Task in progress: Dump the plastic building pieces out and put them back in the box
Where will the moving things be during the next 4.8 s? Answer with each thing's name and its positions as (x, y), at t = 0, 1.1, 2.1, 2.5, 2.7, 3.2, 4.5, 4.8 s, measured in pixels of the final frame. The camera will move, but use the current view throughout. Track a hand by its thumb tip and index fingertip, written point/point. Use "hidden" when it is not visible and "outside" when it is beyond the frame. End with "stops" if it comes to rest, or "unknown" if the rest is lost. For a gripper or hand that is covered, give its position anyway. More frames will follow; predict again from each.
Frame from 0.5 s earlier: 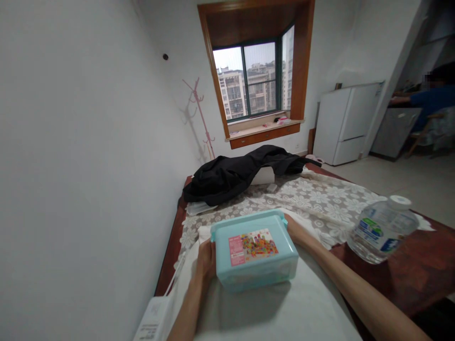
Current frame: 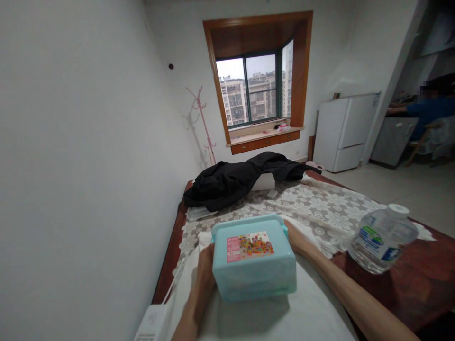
light blue plastic box: (253, 258) (252, 248) (251, 239) stops
left hand: (223, 249)/(223, 260) (217, 242)/(220, 244) (220, 250)/(222, 242) (221, 252)/(222, 239) (217, 243)/(218, 231) (240, 264)/(213, 226) (236, 250)/(219, 229) (233, 250)/(216, 231)
right hand: (272, 235)/(274, 239) (275, 225)/(269, 228) (272, 228)/(265, 222) (273, 226)/(268, 220) (273, 224)/(268, 218) (278, 217)/(275, 222) (289, 287)/(256, 301) (257, 291)/(237, 284)

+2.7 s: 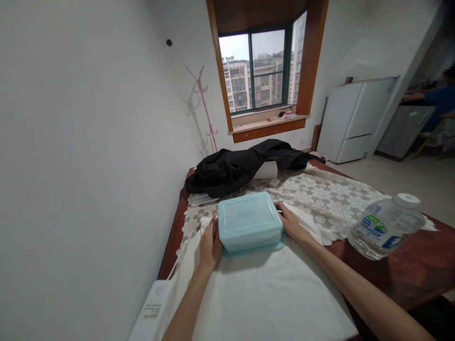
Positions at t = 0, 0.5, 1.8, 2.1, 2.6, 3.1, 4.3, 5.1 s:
light blue plastic box: (250, 224) (251, 223) (250, 222) (249, 220) (245, 216) (239, 213) (234, 211) (221, 206)
left hand: (218, 227)/(219, 216) (240, 246)/(214, 210) (236, 233)/(220, 214) (234, 234)/(217, 215) (230, 236)/(211, 218) (226, 236)/(203, 220) (218, 241)/(190, 226) (191, 238)/(177, 224)
right hand: (273, 210)/(268, 205) (279, 204)/(276, 208) (288, 268)/(255, 280) (256, 270)/(236, 264) (258, 264)/(237, 257) (253, 255)/(237, 253) (256, 258)/(236, 253) (257, 252)/(239, 261)

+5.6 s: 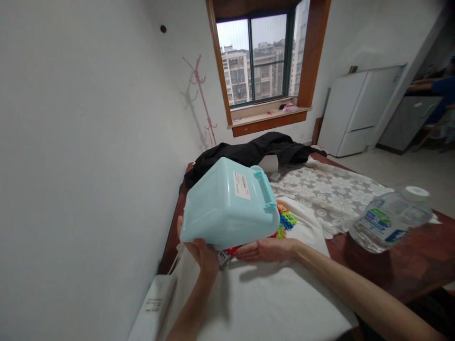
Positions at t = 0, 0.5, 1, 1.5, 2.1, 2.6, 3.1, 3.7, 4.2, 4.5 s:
light blue plastic box: (229, 205) (247, 244) (270, 294) (270, 280) (271, 272) (287, 300) (288, 295) (287, 290) (279, 286) (285, 291)

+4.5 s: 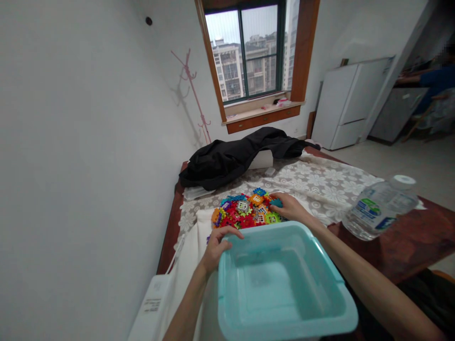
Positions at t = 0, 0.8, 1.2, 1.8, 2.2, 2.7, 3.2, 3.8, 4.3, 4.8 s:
handful of orange, red and teal pieces: (274, 201) (283, 186) (288, 203) (286, 283) (284, 283) (283, 285) (281, 288) (281, 281) (281, 278) (281, 287)
handful of orange, green and red pieces: hidden hidden hidden hidden (263, 210) (262, 211) (261, 213) (256, 215) (261, 194) (265, 261)
right hand: (271, 206)/(268, 197) (281, 186)/(283, 181) (289, 202)/(282, 191) (262, 211)/(262, 194) (260, 217)/(256, 199) (262, 216)/(260, 207) (260, 223)/(254, 209) (257, 223)/(253, 217) (259, 198)/(258, 189) (267, 275)/(254, 265)

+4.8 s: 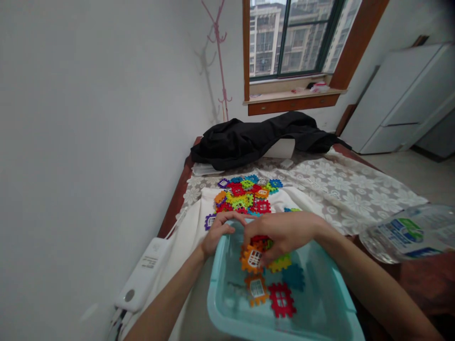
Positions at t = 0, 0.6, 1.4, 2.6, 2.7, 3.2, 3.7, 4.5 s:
light blue plastic box: (282, 282) (280, 283) (274, 266) stops
handful of orange, green and red pieces: (263, 256) (266, 274) stops
handful of red and purple pieces: hidden hidden (235, 193) (230, 198) (231, 199) stops
right hand: (263, 271)/(250, 256) (259, 192)/(249, 189) (234, 195)/(234, 184) (234, 211)/(224, 189) (234, 212)/(226, 192) (233, 213)/(226, 194) (233, 211)/(226, 193) (231, 214)/(223, 194)

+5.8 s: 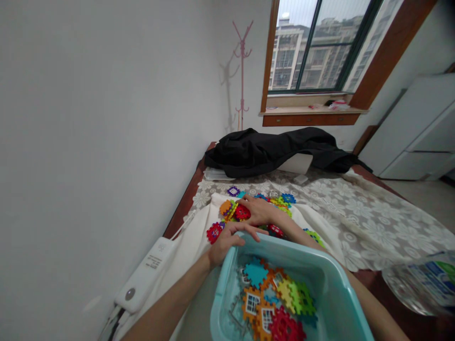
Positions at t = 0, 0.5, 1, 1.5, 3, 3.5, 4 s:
handful of red and purple pieces: (240, 211) (240, 211) (240, 211) (240, 211) (240, 211) (243, 210) (251, 197)
right hand: (238, 226)/(237, 204) (238, 226)/(237, 204) (238, 226)/(237, 205) (237, 225)/(236, 204) (241, 223)/(237, 203) (248, 218)/(238, 203) (254, 206)/(243, 194)

